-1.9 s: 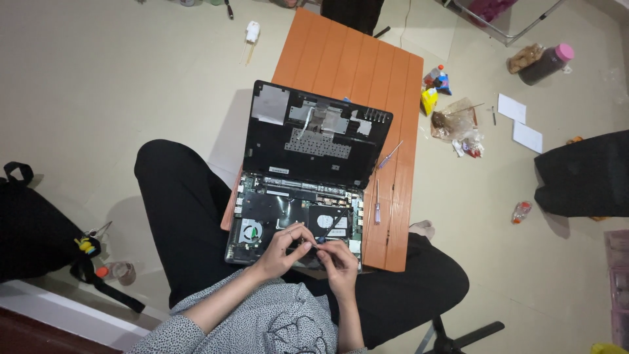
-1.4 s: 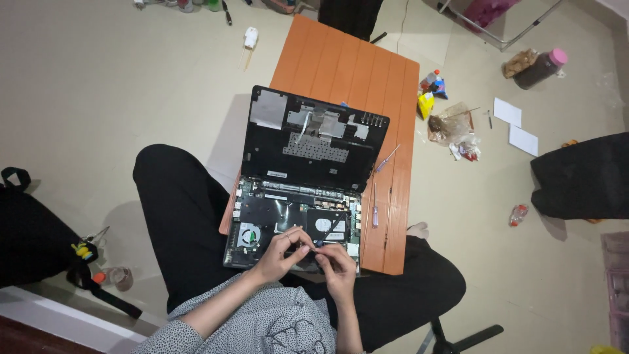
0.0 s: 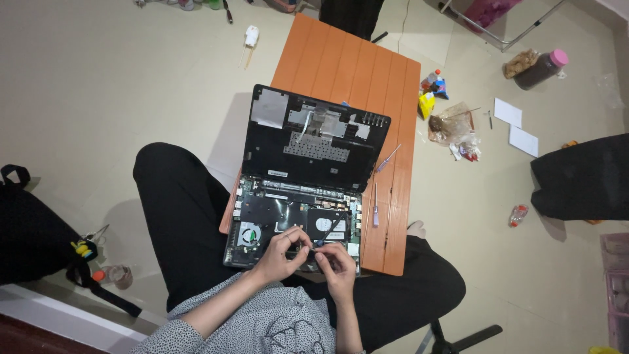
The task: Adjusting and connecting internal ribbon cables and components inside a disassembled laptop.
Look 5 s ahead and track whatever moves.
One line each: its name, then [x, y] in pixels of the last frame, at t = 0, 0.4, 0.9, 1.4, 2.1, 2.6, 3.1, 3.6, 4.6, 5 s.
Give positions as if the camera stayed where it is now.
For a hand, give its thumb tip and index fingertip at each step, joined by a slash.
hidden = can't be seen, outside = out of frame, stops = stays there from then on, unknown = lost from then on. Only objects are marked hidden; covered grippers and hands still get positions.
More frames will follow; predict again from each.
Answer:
left hand: [307, 251]/[308, 249] [306, 250]/[308, 250] [313, 250]/[313, 248] [316, 246]/[314, 245] [314, 247]/[314, 243] [308, 244]/[309, 241] [285, 233]/[295, 229] stops
right hand: [317, 256]/[317, 252] [319, 254]/[318, 250] [320, 251]/[319, 249] [317, 255]/[322, 246] [318, 255]/[321, 248] [324, 252]/[319, 248] [330, 252]/[315, 251] [328, 252]/[316, 251] [321, 251]/[314, 249] [321, 248]/[314, 250]

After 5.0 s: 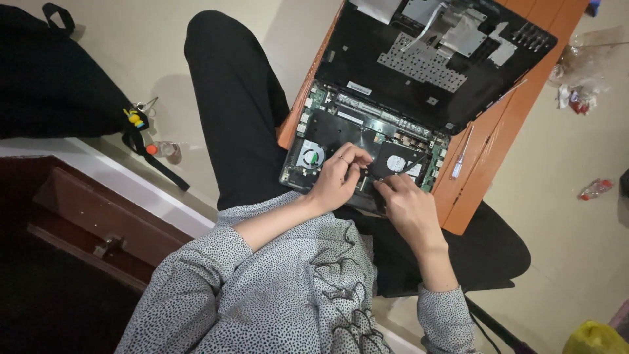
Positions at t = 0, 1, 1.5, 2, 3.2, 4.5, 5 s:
thin ribbon cable with blue tab: [379, 180] [379, 180] [383, 181] [384, 177] [399, 191] stops
left hand: [356, 162]/[371, 162] [356, 161]/[371, 161] [356, 162]/[371, 160] [373, 170]/[376, 155] [366, 170]/[370, 163] [372, 164]/[380, 166] [370, 163]/[377, 164]
right hand: [389, 189]/[378, 187] [389, 187]/[383, 189] [393, 191]/[385, 189] [397, 187]/[388, 182] [409, 195]/[420, 187] unknown

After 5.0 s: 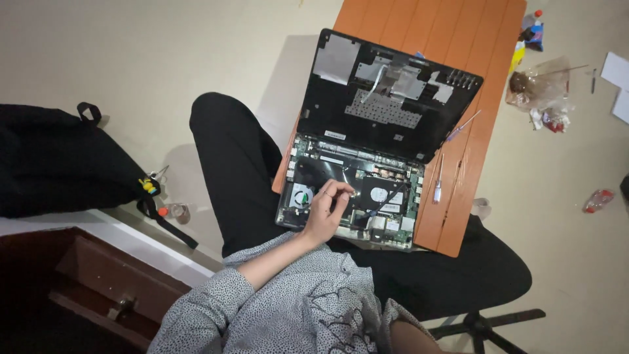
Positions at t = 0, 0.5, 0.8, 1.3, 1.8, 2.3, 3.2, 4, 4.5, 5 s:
thin ribbon cable with blue tab: [371, 212] [371, 212] [371, 212] [371, 212] [371, 212] [373, 210] [381, 206] [383, 207] [381, 205] [380, 203]
left hand: [347, 193]/[353, 193] [350, 199]/[353, 192] [352, 196]/[352, 191] [353, 198]/[355, 195] [354, 198]/[356, 193] [361, 207]/[365, 206] [366, 220]/[369, 211] [366, 218]/[370, 217] [364, 212]/[364, 212] [364, 212]/[364, 212]

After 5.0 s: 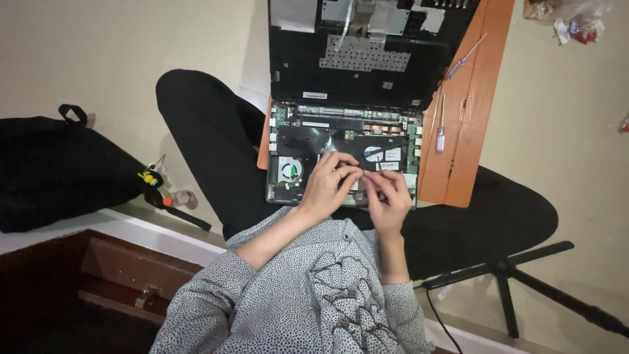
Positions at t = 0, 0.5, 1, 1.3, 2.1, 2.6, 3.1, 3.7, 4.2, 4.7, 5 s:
right hand: [365, 178]/[367, 172] [378, 175]/[378, 170] [372, 175]/[366, 171] stops

